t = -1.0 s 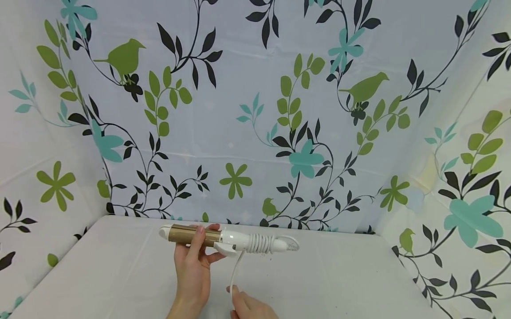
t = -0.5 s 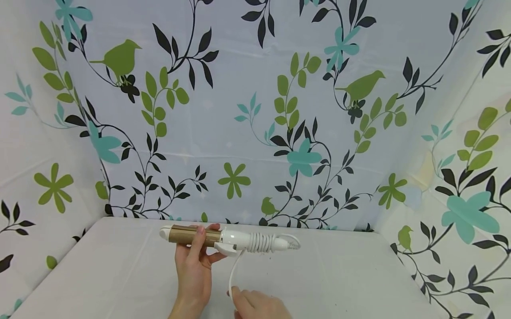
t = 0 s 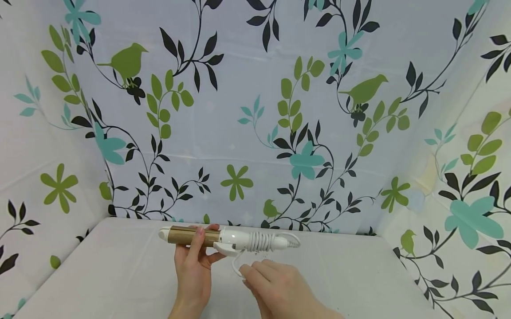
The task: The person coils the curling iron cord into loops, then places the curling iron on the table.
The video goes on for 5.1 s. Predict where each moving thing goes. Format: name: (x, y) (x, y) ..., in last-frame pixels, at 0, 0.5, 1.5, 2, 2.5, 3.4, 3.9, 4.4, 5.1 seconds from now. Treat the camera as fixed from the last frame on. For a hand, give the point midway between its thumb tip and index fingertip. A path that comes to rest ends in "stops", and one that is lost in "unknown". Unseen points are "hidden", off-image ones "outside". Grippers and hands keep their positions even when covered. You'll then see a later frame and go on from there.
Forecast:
white and gold curling iron with cord: (229, 238) (234, 241) (237, 244) (236, 245) (235, 244) (236, 241) (243, 245) (247, 261) (248, 282)
left hand: (197, 226) (200, 227) (202, 226) (201, 226) (201, 227) (205, 228) (215, 233) (221, 243) (229, 272)
right hand: (238, 278) (254, 246) (261, 232) (248, 252) (241, 259) (241, 261) (250, 263) (251, 277) (256, 290)

